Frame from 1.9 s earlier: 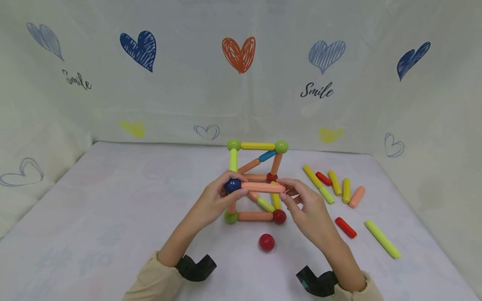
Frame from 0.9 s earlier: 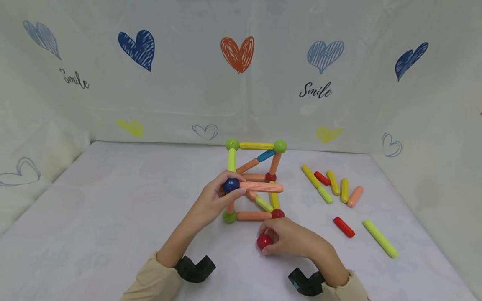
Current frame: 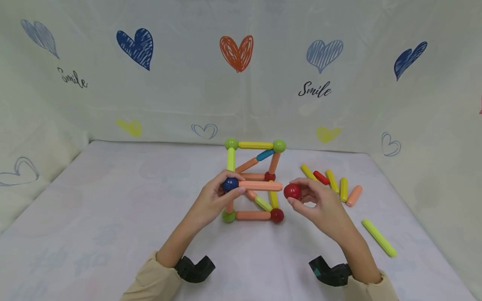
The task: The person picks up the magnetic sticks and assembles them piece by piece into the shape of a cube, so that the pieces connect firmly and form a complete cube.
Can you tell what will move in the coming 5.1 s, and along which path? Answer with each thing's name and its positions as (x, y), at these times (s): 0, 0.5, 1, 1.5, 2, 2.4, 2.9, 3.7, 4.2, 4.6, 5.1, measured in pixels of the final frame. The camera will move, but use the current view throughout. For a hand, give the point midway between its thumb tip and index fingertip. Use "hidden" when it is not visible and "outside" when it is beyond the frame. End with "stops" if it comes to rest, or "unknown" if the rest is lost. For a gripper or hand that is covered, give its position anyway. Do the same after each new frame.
long lime green magnetic stick: (379, 237) (379, 237) (379, 237) (379, 238) (350, 222) (321, 207) (287, 204) (282, 202) stops
right hand: (288, 195) (286, 190) (305, 188) (369, 231) unknown

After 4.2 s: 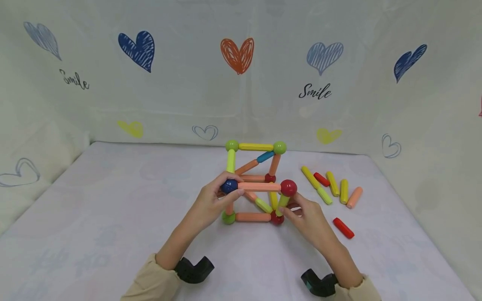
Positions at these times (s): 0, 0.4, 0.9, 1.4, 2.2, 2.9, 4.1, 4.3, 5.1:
long peach magnetic stick: (354, 197) (354, 197) (354, 197) (354, 197) (357, 194) (357, 184) (255, 215) (251, 215) (247, 211)
right hand: (279, 206) (288, 204) (323, 196) (345, 200) (361, 207) (368, 191) (268, 218) (262, 219) (256, 211)

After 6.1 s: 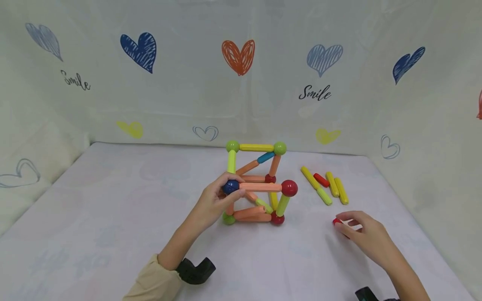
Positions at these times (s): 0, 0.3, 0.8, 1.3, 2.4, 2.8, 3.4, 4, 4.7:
short red magnetic stick: (339, 223) (343, 228) (339, 227) (299, 217) (276, 206) (278, 203) (279, 212) (274, 200) (273, 198)
right hand: (334, 223) (343, 231) (338, 234) (293, 221) (269, 208) (270, 207) (276, 213) (268, 203) (280, 207)

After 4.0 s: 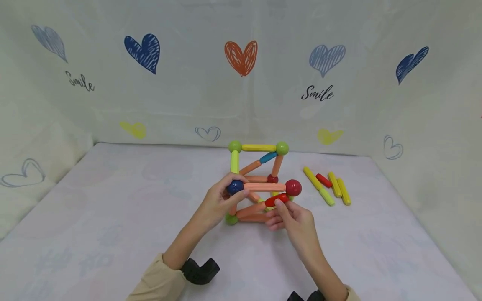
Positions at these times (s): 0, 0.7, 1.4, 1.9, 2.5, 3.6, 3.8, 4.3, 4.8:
long peach magnetic stick: (264, 187) (264, 187) (260, 188) (243, 189) (241, 188) (240, 187) (237, 180) (229, 163) (230, 160)
red magnetic ball: (293, 188) (293, 188) (289, 196) (266, 207) (262, 208) (260, 207) (253, 202) (227, 185) (228, 182)
long lime green magnetic stick: (287, 204) (287, 204) (283, 209) (262, 222) (257, 224) (257, 222) (250, 217) (228, 200) (228, 198)
long peach magnetic stick: (252, 210) (252, 210) (247, 208) (234, 202) (232, 202) (231, 201) (230, 194) hidden hidden
short red magnetic stick: (276, 201) (276, 198) (271, 201) (250, 205) (247, 205) (245, 205) (240, 198) hidden hidden
left hand: (247, 188) (246, 189) (235, 185) (222, 172) (215, 177) (257, 232) (249, 226) (226, 207) (225, 204)
right hand: (271, 204) (283, 208) (275, 214) (254, 226) (264, 220) (285, 189) (285, 193) (276, 204) (274, 205)

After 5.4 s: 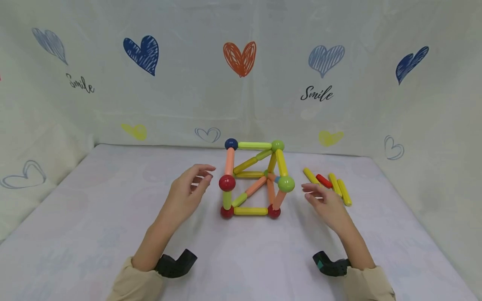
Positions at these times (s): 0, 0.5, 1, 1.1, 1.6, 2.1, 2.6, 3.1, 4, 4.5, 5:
long yellow magnetic stick: (344, 192) (344, 192) (343, 192) (344, 192) (346, 180) (296, 161) (260, 180) (257, 182) stops
left hand: (211, 178) (225, 184) stops
right hand: (304, 192) (329, 200) (349, 195) (349, 196) (348, 183) (299, 170) (264, 188) (261, 189) (260, 187) (279, 178) (329, 170)

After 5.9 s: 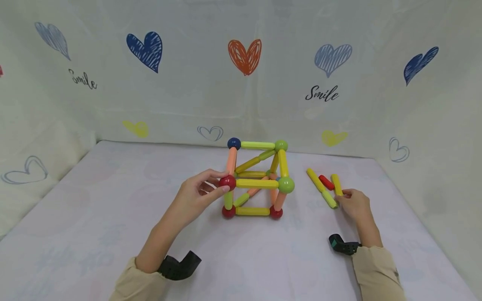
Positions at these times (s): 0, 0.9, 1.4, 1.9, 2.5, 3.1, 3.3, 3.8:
long yellow magnetic stick: (337, 186) (338, 179) (325, 167) (280, 190) (247, 209) (247, 203) stops
right hand: (341, 197) (349, 184) (342, 172) (298, 193) (258, 214) (253, 203) (253, 203) (264, 210)

